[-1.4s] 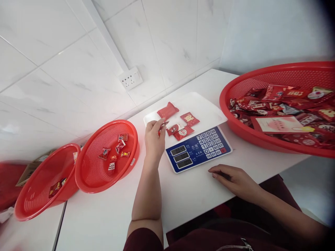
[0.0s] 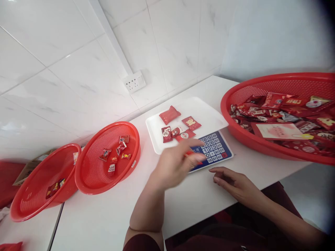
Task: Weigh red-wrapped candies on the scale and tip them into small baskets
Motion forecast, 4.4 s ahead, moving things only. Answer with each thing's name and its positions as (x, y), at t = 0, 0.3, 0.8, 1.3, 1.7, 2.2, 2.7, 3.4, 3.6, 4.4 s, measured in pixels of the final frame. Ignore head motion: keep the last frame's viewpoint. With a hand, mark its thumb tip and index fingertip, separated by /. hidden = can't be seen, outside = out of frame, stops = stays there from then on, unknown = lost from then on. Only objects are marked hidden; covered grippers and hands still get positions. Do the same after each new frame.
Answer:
orange-red candy with yellow lettering: (195, 158) (221, 150) (277, 134) stops
plain red candy packet: (170, 115) (170, 115) (170, 115) (170, 115) (170, 115) (179, 119) stops
left hand: (203, 153)/(203, 145) (244, 179)/(235, 169) (219, 158)/(213, 140) (199, 146)/(193, 129) (191, 135)/(182, 116) (190, 123)/(180, 114) (200, 136)/(191, 135) unknown
right hand: (214, 177)/(209, 173) (217, 182)/(216, 182) (268, 145)/(245, 136) (223, 167)/(217, 161) (224, 169)/(218, 163) (225, 170)/(219, 166) stops

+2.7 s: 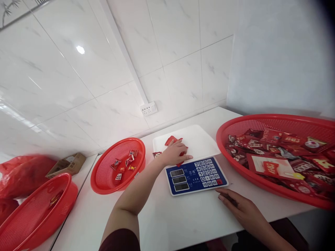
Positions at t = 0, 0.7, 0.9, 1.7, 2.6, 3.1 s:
dark red candy with white lettering: (157, 155) hidden hidden hidden hidden (165, 152)
plain red candy packet: (171, 141) (171, 141) (171, 141) (178, 142) (176, 141) (173, 142)

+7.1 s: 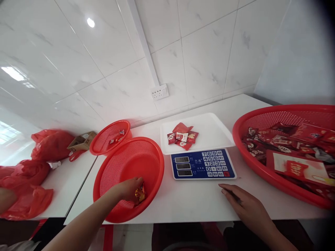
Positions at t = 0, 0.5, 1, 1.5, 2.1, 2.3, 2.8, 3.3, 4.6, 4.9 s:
small red plastic basket: (110, 137) (110, 137) (110, 137) (108, 138) (99, 142) (97, 142) stops
small red plastic basket: (129, 180) (129, 180) (129, 180) (129, 180) (131, 163) (128, 160) (125, 166) stops
small red and white candy: (182, 137) (182, 137) (182, 137) (182, 137) (182, 137) (182, 137) (182, 137) (182, 137) (186, 136) (166, 145)
red and gold candy: (139, 195) (132, 180) hidden hidden hidden hidden hidden hidden hidden hidden
left hand: (135, 205)/(142, 188) (132, 182)/(131, 175) (110, 149)/(111, 150) (137, 139)/(132, 136) (120, 142)/(117, 142) (116, 143)/(114, 142) (152, 134)/(150, 128) (168, 140)/(167, 131) (185, 147)/(189, 141) (185, 148)/(186, 144)

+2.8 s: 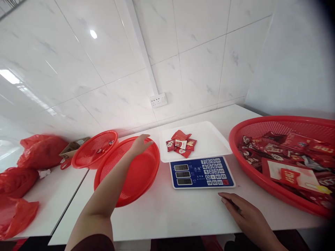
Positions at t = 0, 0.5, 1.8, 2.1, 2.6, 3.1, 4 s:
red candy with cream label: (191, 144) (191, 144) (191, 144) (191, 144) (191, 144) (191, 144) (178, 138)
red candy with round white logo: (184, 152) (184, 152) (188, 153) (184, 151) (151, 181) stops
small red and white candy: (181, 144) (181, 144) (185, 144) (167, 152) (132, 167) stops
left hand: (151, 141)/(149, 135) (167, 148)/(166, 138) (184, 155)/(188, 149) (184, 155)/(185, 151) (148, 153)/(149, 146) (180, 143)/(187, 132) (182, 146)/(181, 139)

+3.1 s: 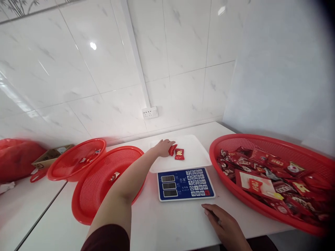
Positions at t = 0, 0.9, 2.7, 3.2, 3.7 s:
small red plastic basket: (77, 160) (77, 160) hidden hidden (38, 199)
plain red candy packet: (172, 149) (170, 149) (123, 186) stops
red candy with cream label: (180, 154) (166, 148) (135, 185) stops
left hand: (168, 154)/(175, 143) (170, 156)/(169, 150) unknown

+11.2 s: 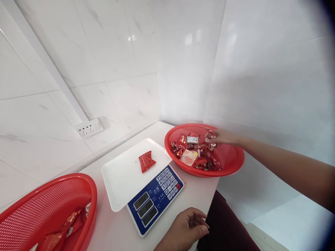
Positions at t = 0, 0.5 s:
handful of red-wrapped candies: (190, 144) (170, 134)

